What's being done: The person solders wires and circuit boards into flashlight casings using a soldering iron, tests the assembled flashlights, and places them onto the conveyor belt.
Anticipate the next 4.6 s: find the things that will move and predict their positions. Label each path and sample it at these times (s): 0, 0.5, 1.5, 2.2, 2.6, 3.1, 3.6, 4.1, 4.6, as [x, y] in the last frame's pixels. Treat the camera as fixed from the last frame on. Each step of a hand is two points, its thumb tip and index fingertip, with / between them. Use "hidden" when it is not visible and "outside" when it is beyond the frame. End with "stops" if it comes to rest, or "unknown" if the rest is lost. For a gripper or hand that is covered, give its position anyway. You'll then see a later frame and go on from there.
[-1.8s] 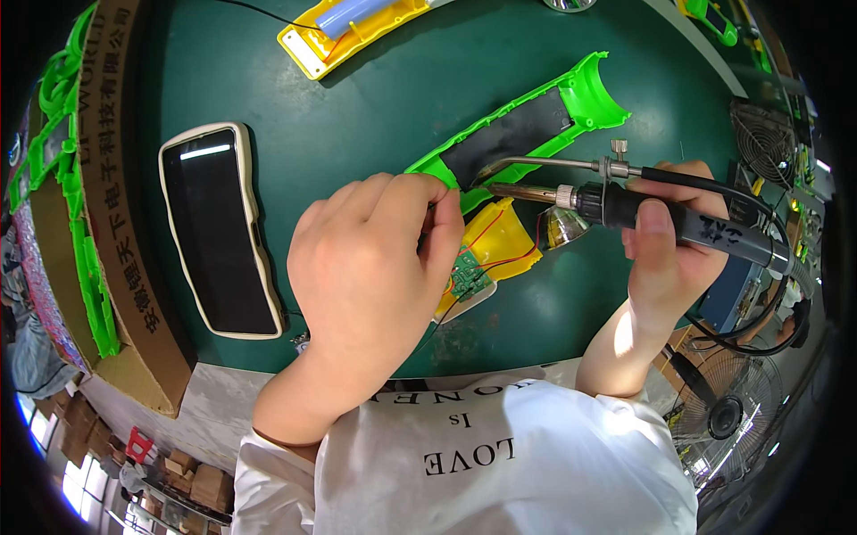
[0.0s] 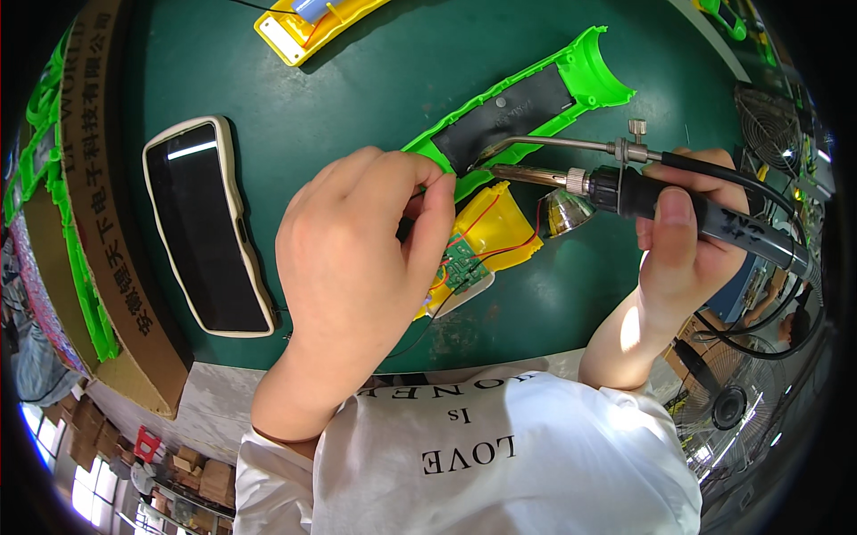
green flashlight casing half with black panel: hidden [508, 115] [510, 113] [510, 114] [509, 115] [511, 115] [509, 114] [510, 143] [513, 142]
right hand: [643, 195]/[657, 172] [644, 198]/[655, 175] [673, 197]/[660, 167] stops

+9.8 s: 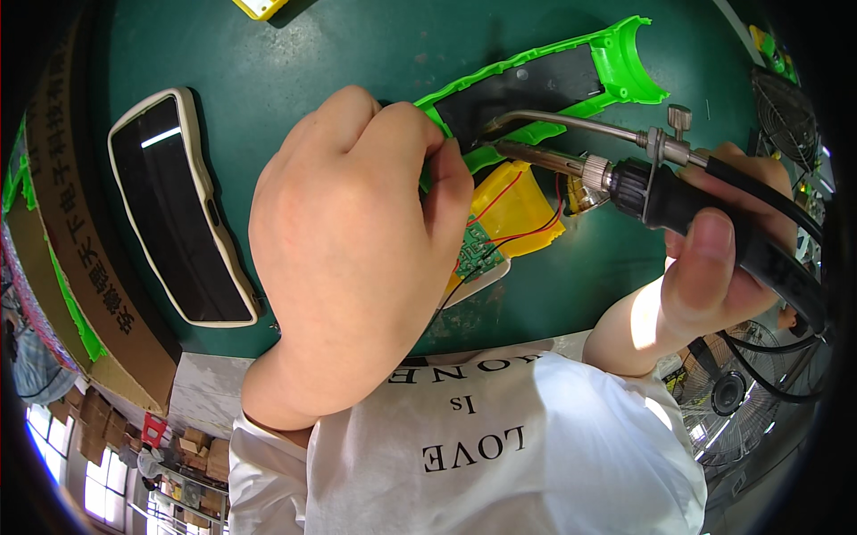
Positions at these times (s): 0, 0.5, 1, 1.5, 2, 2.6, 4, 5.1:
soldering iron with solder feeder: [653, 194] [652, 194] [662, 195] [710, 186] [707, 96] [674, 86] [714, 225] [645, 54]
green flashlight casing half with black panel: hidden [522, 98] [518, 102] [514, 106] [505, 117] [493, 122] [446, 137] [442, 130]
right hand: [693, 226]/[685, 150] [689, 226]/[686, 150] [711, 225]/[697, 149] [770, 225]/[736, 156] [752, 116]/[716, 113] [724, 94]/[680, 65] [782, 251]/[739, 186] [712, 83]/[658, 67]

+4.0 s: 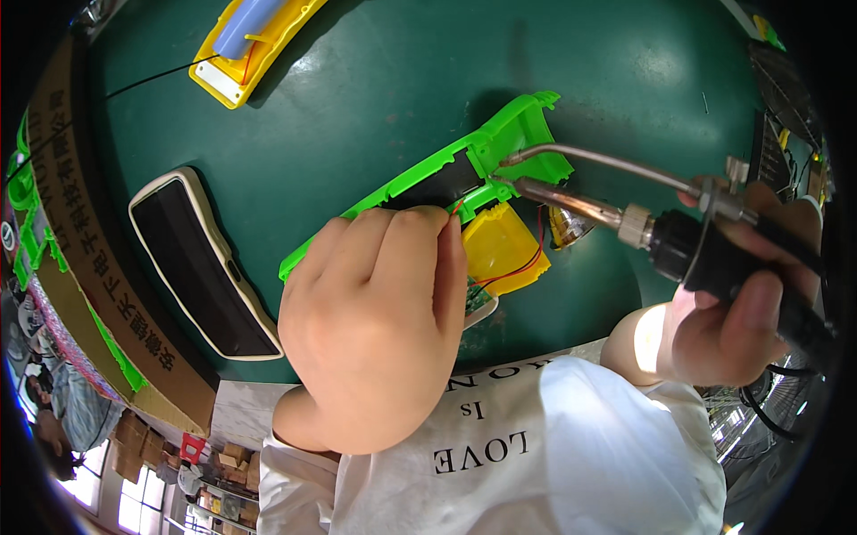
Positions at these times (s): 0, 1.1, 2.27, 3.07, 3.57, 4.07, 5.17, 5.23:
soldering iron with solder feeder: [696, 254] [619, 68] [666, 260] [617, 258] [628, 247] [629, 245] [630, 257] [632, 258]
right hand: [770, 283]/[728, 206] [697, 88]/[633, 82] [721, 303]/[702, 211] [651, 314]/[658, 209] [677, 283]/[675, 208] [680, 277]/[680, 205] [684, 293]/[682, 213] [685, 293]/[683, 214]

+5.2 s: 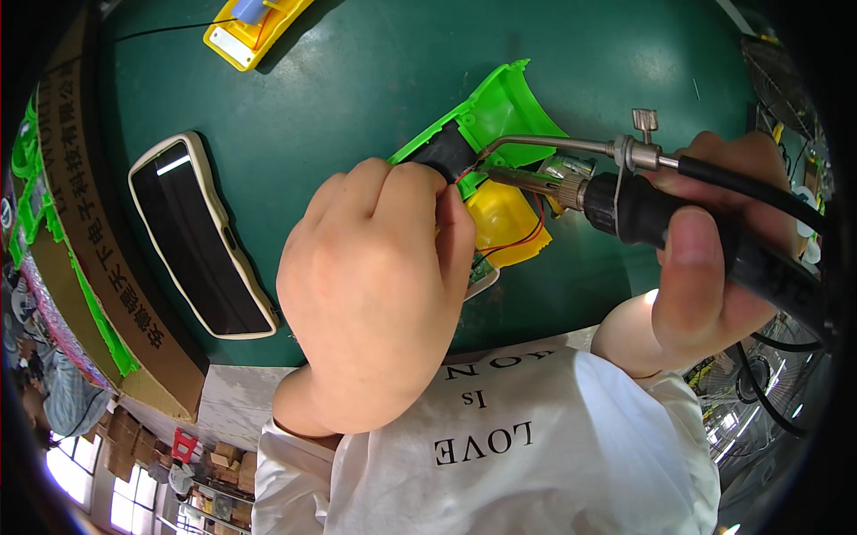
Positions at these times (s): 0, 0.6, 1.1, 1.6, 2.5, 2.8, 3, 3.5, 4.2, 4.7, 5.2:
soldering iron with solder feeder: [632, 209] [629, 202] [627, 198] [621, 200] [619, 197] [727, 180] [769, 142] [690, 93] [687, 87] [675, 73] [675, 79]
green flashlight casing half with black panel: [437, 155] [442, 153] [441, 152] [439, 151] [437, 153] [441, 151] [443, 150] [436, 169] [436, 196] [421, 241] hidden
yellow flashlight casing with circuit board and reflector: [485, 257] [485, 257] [485, 257] [485, 257] [485, 257] [485, 257] [485, 257] [485, 257] [485, 257] [447, 272] hidden
right hand: [689, 236]/[678, 168] [686, 223]/[670, 167] [682, 217]/[673, 167] [673, 224]/[665, 168] [673, 216]/[667, 159] [789, 179]/[766, 145] [805, 173]/[781, 133] [726, 98]/[705, 94] [717, 87]/[694, 87] [701, 70]/[686, 78] [694, 76]/[679, 83]

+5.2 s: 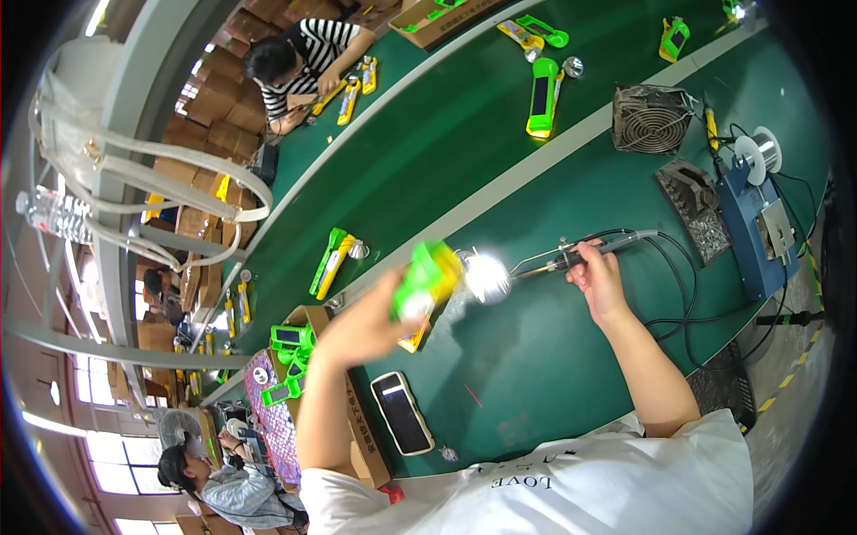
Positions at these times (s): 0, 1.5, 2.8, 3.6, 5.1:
soldering iron with solder feeder: [573, 258] [587, 252] [567, 329] [552, 337] [550, 335]
green flashlight casing half with black panel: [419, 277] [401, 194] hidden hidden hidden
yellow flashlight casing with circuit board and reflector: [435, 286] [410, 202] hidden hidden hidden
yellow flashlight casing with circuit board and reflector: [416, 333] [470, 321] [500, 356] stops
left hand: [426, 326]/[404, 263] [470, 354]/[448, 334] [490, 353]/[485, 354] stops
right hand: [581, 243]/[582, 254] [598, 233]/[591, 246] [572, 323]/[574, 316] [555, 335]/[558, 325] [552, 332]/[555, 324]

